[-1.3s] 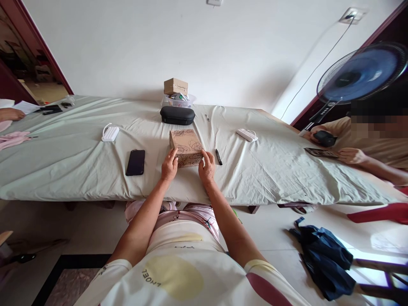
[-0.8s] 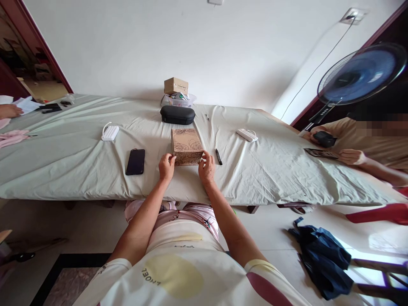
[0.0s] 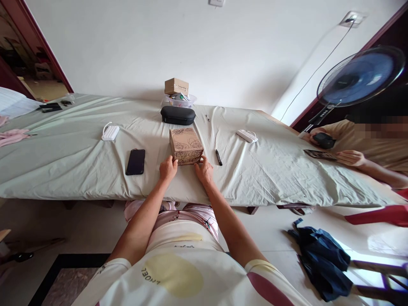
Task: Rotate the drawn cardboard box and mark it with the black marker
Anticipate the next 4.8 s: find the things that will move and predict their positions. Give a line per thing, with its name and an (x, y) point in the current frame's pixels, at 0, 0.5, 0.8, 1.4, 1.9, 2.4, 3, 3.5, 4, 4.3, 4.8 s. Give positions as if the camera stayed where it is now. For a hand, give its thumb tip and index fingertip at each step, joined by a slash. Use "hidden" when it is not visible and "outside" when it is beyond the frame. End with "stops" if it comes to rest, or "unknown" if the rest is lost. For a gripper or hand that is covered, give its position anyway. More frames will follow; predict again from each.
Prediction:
left hand: (176, 160)/(174, 162) (176, 158)/(169, 150) (175, 157)/(174, 151) (174, 161)/(174, 162) (174, 161)/(174, 163) (176, 161)/(176, 163) (181, 160)/(170, 146) (192, 168)/(186, 152) (179, 159)/(183, 154) (174, 156)/(178, 152) (168, 156)/(167, 148)
right hand: (196, 164)/(200, 156) (207, 157)/(204, 155) (206, 157)/(204, 153) (195, 162)/(193, 157) (194, 164)/(195, 163) (197, 160)/(198, 161) (196, 161)/(195, 163) (193, 162)/(192, 163) (197, 160)/(194, 153) (207, 158)/(207, 151) (205, 160)/(208, 153)

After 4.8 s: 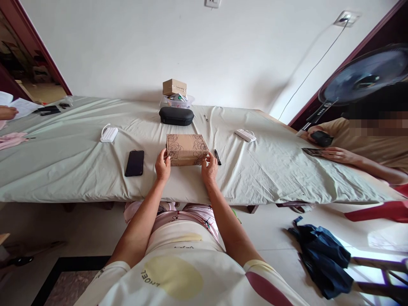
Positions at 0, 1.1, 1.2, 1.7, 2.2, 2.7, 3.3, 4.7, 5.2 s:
left hand: (167, 157)/(166, 149) (180, 164)/(166, 154) (182, 163)/(166, 153) (180, 158)/(163, 151) (170, 156)/(165, 151) (168, 157)/(167, 158) (173, 157)/(166, 154) (166, 156)/(163, 151) (169, 160)/(163, 154)
right hand: (204, 160)/(206, 153) (191, 161)/(205, 154) (190, 161)/(208, 153) (196, 158)/(207, 150) (210, 158)/(211, 152) (204, 162)/(205, 156) (198, 161)/(207, 152) (206, 158)/(205, 155) (200, 159)/(202, 160)

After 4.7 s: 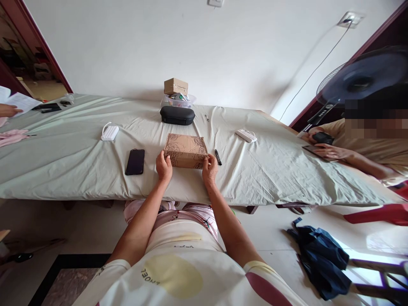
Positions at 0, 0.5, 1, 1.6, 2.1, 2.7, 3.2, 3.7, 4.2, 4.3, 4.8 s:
left hand: (167, 155)/(163, 150) (169, 159)/(164, 154) (180, 163)/(164, 147) (181, 159)/(161, 147) (175, 159)/(163, 148) (186, 163)/(180, 150) (180, 161)/(180, 152) (179, 160)/(178, 153) (174, 158)/(172, 150) (174, 157)/(171, 149) (179, 160)/(169, 148)
right hand: (206, 157)/(206, 155) (201, 158)/(202, 160) (192, 162)/(208, 153) (195, 160)/(209, 150) (197, 162)/(202, 152) (190, 166)/(188, 157) (195, 162)/(195, 152) (200, 162)/(202, 152) (201, 162)/(200, 157) (203, 161)/(201, 156) (194, 166)/(193, 157)

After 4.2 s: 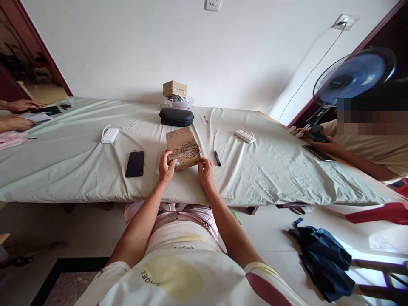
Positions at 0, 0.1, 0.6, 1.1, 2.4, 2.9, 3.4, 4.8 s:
brown cardboard box with black drawings: (183, 148) (184, 147) (189, 147) (192, 147) (185, 151) (188, 150) (186, 150) (184, 151)
left hand: (173, 159)/(172, 151) (173, 158)/(170, 151) (178, 161)/(168, 149) (184, 165)/(171, 148) unknown
right hand: (201, 163)/(199, 158) (202, 162)/(200, 157) (194, 167)/(192, 158) (192, 169)/(188, 160) (201, 164)/(205, 153) (207, 161)/(210, 155) (202, 164)/(205, 153) (193, 166)/(192, 155)

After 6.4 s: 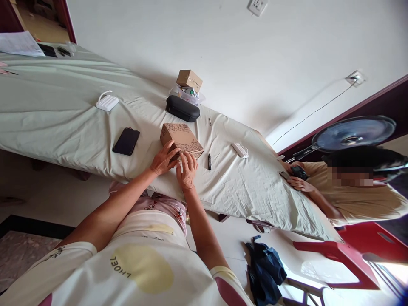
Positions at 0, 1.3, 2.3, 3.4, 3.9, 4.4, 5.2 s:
left hand: (179, 160)/(179, 149) (174, 155)/(172, 147) (168, 156)/(167, 158) (170, 152)/(165, 139) (165, 151)/(164, 145) (165, 154)/(163, 152) (175, 154)/(172, 140)
right hand: (179, 163)/(179, 154) (191, 163)/(199, 153) (186, 164)/(187, 158) (195, 161)/(194, 159) (191, 161)/(195, 155) (186, 166)/(191, 157) (183, 163)/(181, 156)

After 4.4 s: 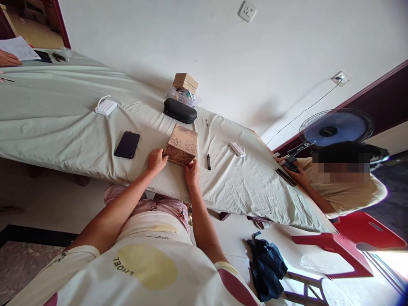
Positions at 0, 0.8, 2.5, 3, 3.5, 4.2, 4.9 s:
left hand: (165, 156)/(164, 154) (176, 156)/(172, 142) (163, 157)/(161, 149) (176, 160)/(163, 143) (175, 155)/(162, 140) (165, 155)/(163, 147) (174, 159)/(163, 139)
right hand: (187, 167)/(191, 158) (183, 164)/(182, 158) unknown

